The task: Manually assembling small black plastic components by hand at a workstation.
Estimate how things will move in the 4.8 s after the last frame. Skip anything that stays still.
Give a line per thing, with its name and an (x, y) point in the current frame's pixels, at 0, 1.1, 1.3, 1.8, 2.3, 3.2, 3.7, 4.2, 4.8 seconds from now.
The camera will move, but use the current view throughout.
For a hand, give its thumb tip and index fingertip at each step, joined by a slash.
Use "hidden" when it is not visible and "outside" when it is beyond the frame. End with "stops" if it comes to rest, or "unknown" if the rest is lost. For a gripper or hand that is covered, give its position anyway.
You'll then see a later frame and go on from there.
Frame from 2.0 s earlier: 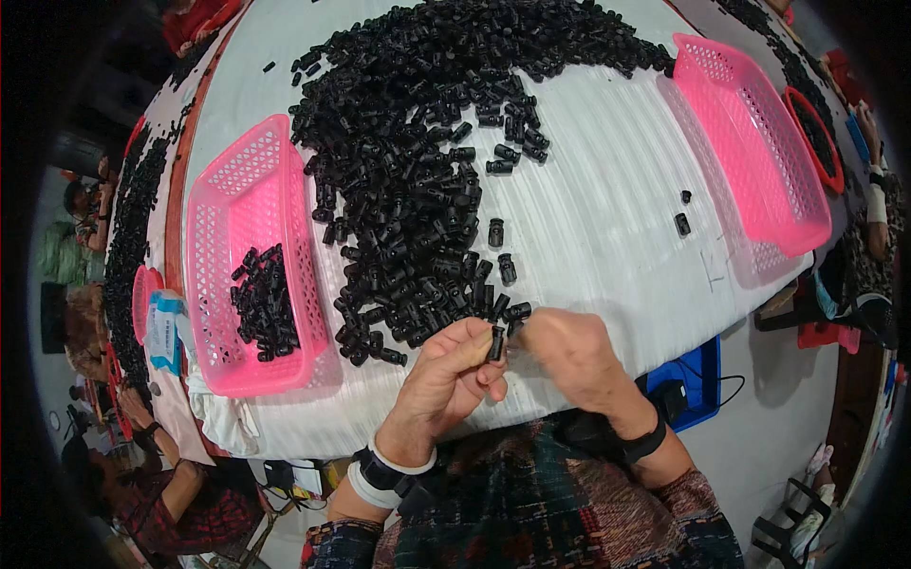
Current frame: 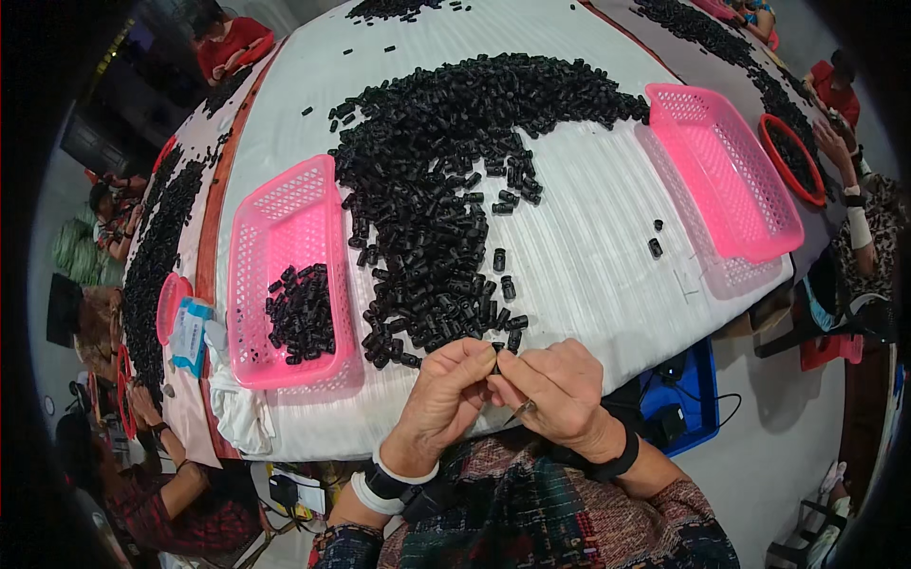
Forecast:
small black plastic component: (497, 350) (504, 379) (505, 379) (503, 370) (502, 352) (499, 368) (396, 332) hidden hidden
small black plastic component: (517, 323) (517, 323) (517, 323) (517, 323) (517, 323) (517, 323) (517, 323) (519, 316) (499, 339)
small metal blade with white wrapped handle: (524, 408) (506, 360) (505, 361) (503, 361) (525, 392) (532, 414) (573, 360) (524, 327) (514, 371)
left hand: (482, 353)/(492, 354) (489, 366)/(500, 372) (491, 366)/(501, 370) (490, 360)/(499, 364) (484, 341)/(499, 348) (482, 360)/(499, 360) (381, 336)/(391, 335) (264, 324)/(268, 317) (479, 348)/(487, 332)
right hand: (500, 378)/(505, 359) (513, 354)/(521, 362) (514, 354)/(522, 364) (508, 359)/(522, 365) (502, 376)/(513, 340) (500, 385)/(511, 373) (542, 348)/(553, 339) (538, 340)/(531, 312) (516, 359)/(520, 333)

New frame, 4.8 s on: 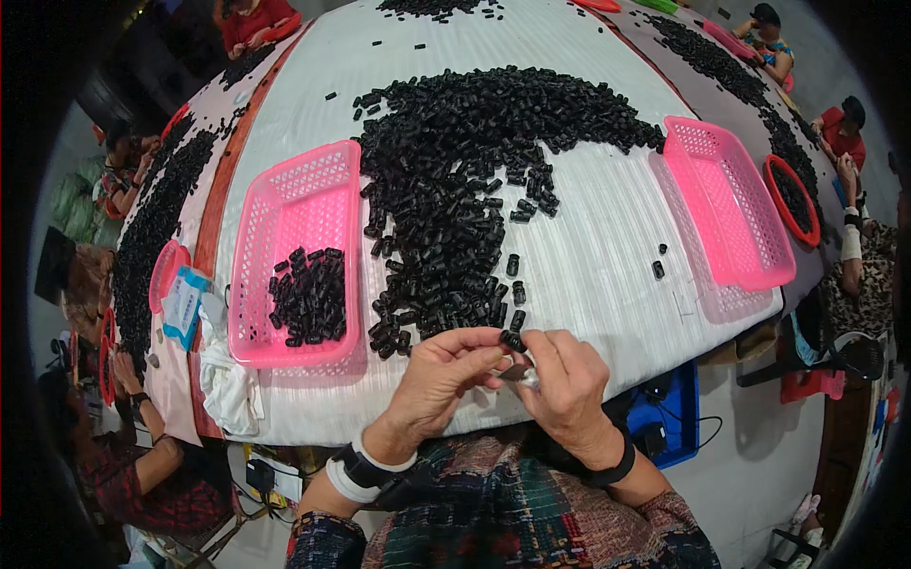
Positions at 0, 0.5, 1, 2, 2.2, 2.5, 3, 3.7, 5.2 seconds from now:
small black plastic component: (512, 341) (517, 349) (520, 348) (532, 335) (523, 340) (535, 340) (536, 341) (524, 345) (504, 364)
small metal blade with white wrapped handle: (522, 374) (549, 388) (550, 394) (551, 376) (536, 369) (566, 360) (571, 365) (554, 401) (533, 368)
left hand: (491, 349)/(499, 335) (502, 346)/(516, 341) (505, 344)/(521, 343) (518, 331)/(531, 331) (517, 338)/(524, 335) (519, 331)/(537, 336) (522, 333)/(541, 340) (506, 339)/(521, 341) (488, 355)/(504, 354)
right hand: (524, 363)/(533, 337) (519, 370)/(528, 336) (521, 369)/(532, 346) (530, 359)/(545, 332) (525, 373)/(532, 315) (520, 365)/(535, 314) (526, 367)/(536, 316) (524, 370)/(538, 344) (546, 366)/(537, 365)

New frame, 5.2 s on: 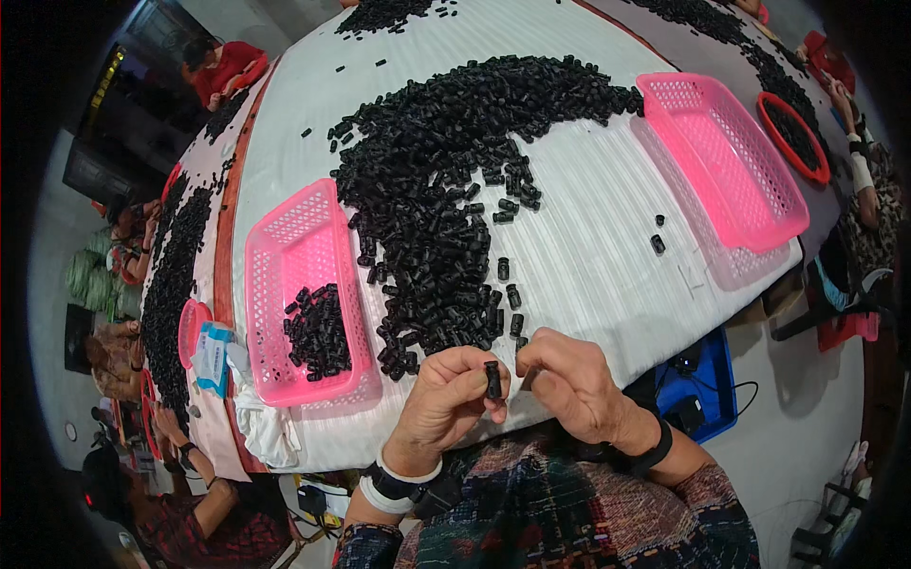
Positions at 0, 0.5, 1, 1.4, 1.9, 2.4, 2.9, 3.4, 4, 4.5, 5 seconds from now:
small black plastic component: (492, 380) (503, 382) (501, 360) (517, 363) (513, 366) (511, 363) (509, 359) (509, 364) (502, 385) stops
small metal blade with white wrapped handle: (518, 381) (510, 371) (559, 367) (556, 373) (556, 377) (554, 376) (552, 403) (546, 417) (510, 375) (505, 371) (502, 367)
left hand: (475, 373)/(493, 368) (486, 374)/(503, 370) (487, 350)/(498, 349) (499, 344)/(519, 352) (494, 357)/(525, 360) (492, 357)/(518, 357) (495, 350)/(515, 347) (494, 363)/(513, 353) (490, 371)/(511, 376) (486, 372)/(508, 373) (488, 368)/(506, 369)
right hand: (528, 380)/(526, 375) (514, 365)/(524, 369) (519, 389)/(531, 345) (509, 388)/(506, 336) (512, 390)/(507, 341) (510, 390)/(506, 341) (514, 380)/(515, 351) (514, 387)/(513, 369) (518, 367)/(520, 373) (510, 361)/(519, 371) (505, 360)/(522, 365)

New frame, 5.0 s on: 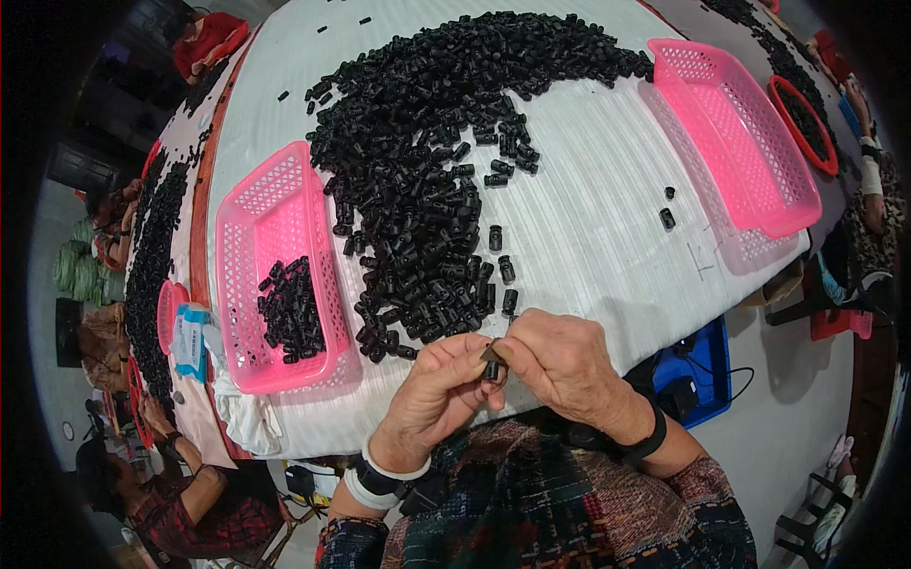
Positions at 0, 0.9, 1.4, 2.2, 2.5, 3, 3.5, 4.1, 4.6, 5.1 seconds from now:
small black plastic component: (491, 367) (501, 363) (497, 359) (487, 346) (505, 349) (499, 358) (540, 404) (441, 368) hidden hidden
small black plastic component: (514, 326) (514, 326) (514, 326) (514, 326) (514, 326) (514, 326) (514, 326) (514, 326) (520, 312) (503, 371)
small metal blade with white wrapped handle: (494, 353) (507, 345) (498, 345) (521, 395) (537, 406) (531, 413) (554, 370) (575, 325) (514, 329) (547, 378)
left hand: (478, 354)/(497, 354) (487, 349)/(505, 352) (484, 348)/(501, 346) (475, 332)/(495, 338) (486, 341)/(505, 349) (473, 345)/(494, 354) (518, 404)/(528, 402) (423, 364)/(431, 363) (247, 314)/(255, 300) (451, 383)/(458, 354)
right hand: (497, 345)/(516, 350) (514, 331)/(520, 342) (504, 333)/(524, 343) (497, 374)/(501, 337) (510, 377)/(506, 357) (499, 396)/(488, 385) (519, 433)/(523, 401) (527, 330)/(533, 327) (520, 340)/(532, 316) (512, 390)/(512, 359)

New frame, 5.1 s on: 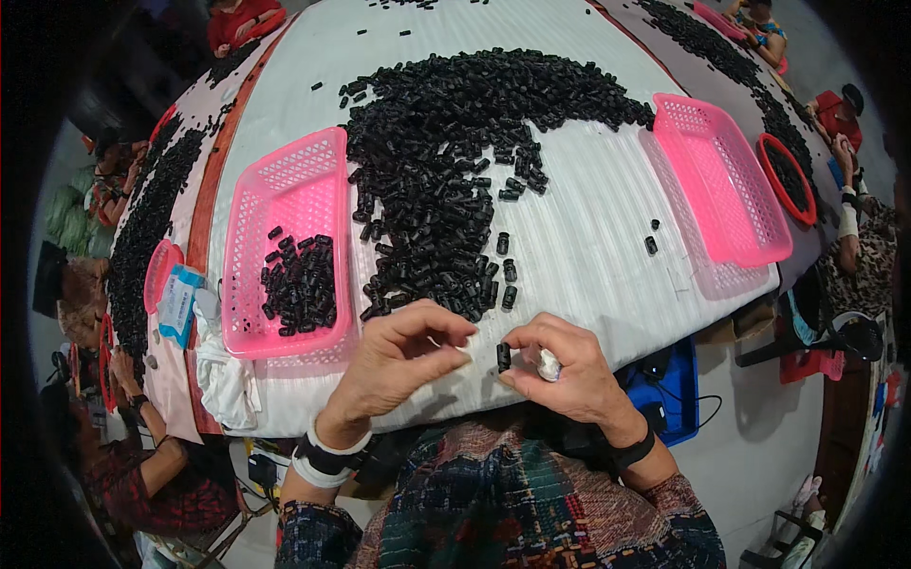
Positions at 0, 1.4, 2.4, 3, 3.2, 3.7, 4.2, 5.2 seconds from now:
small black plastic component: (503, 357) (501, 341) (502, 346) (502, 360) (501, 359) (501, 353) (509, 352) (515, 339)
small metal blade with white wrapped handle: (544, 364) (532, 401) (544, 375) (508, 345) (506, 343) (504, 342) (515, 334) (524, 331)
left hand: (459, 358)/(470, 331) (487, 338)/(509, 347) (485, 335)/(498, 334) (488, 348)/(502, 352) (486, 347)/(500, 351) (488, 340)/(495, 348) (497, 339)/(504, 347) (504, 329)/(512, 336)
right hand: (510, 374)/(514, 344) (509, 368)/(511, 337) (509, 368)/(517, 349) (517, 335)/(517, 344) (514, 335)/(517, 345) (509, 335)/(527, 344) (521, 324)/(527, 336) (529, 330)/(532, 342)

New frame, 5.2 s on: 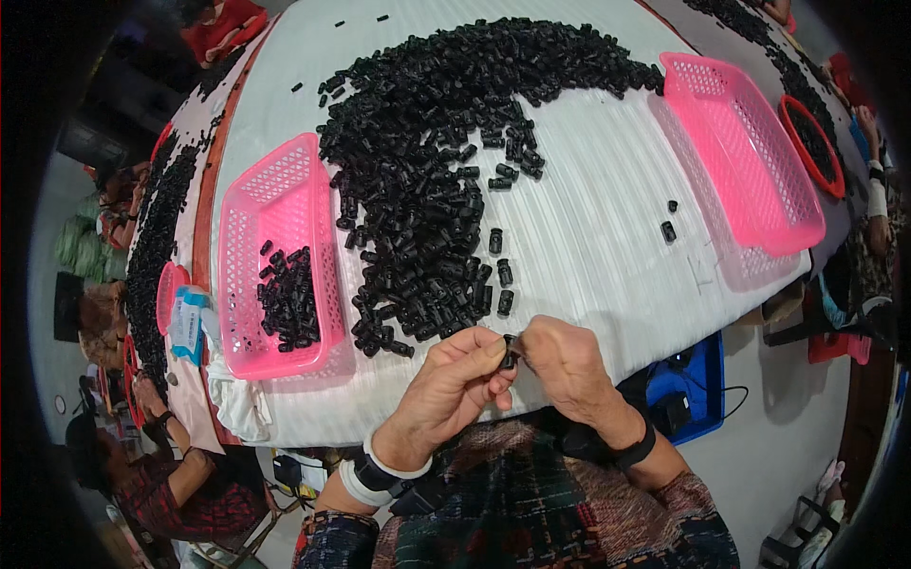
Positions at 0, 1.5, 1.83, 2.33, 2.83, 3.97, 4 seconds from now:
small black plastic component: (508, 353) (495, 381) (496, 387) (495, 375) (497, 357) (329, 334) (309, 327)
small metal blade with white wrapped handle: (517, 344) (509, 383) (496, 372) (493, 366) (528, 405) (553, 373) (555, 365)
left hand: (493, 343)/(504, 350) (476, 371)/(491, 377) (476, 376)/(491, 380) (478, 364)/(491, 368) (481, 351)/(499, 359) (324, 335)/(340, 337) (295, 329)/(310, 331)
right hand: (522, 345)/(528, 353) (510, 388)/(519, 379) (502, 367)/(513, 371) (501, 360)/(516, 367) (501, 383)/(508, 355) (524, 368)/(528, 358) (530, 360)/(536, 348)

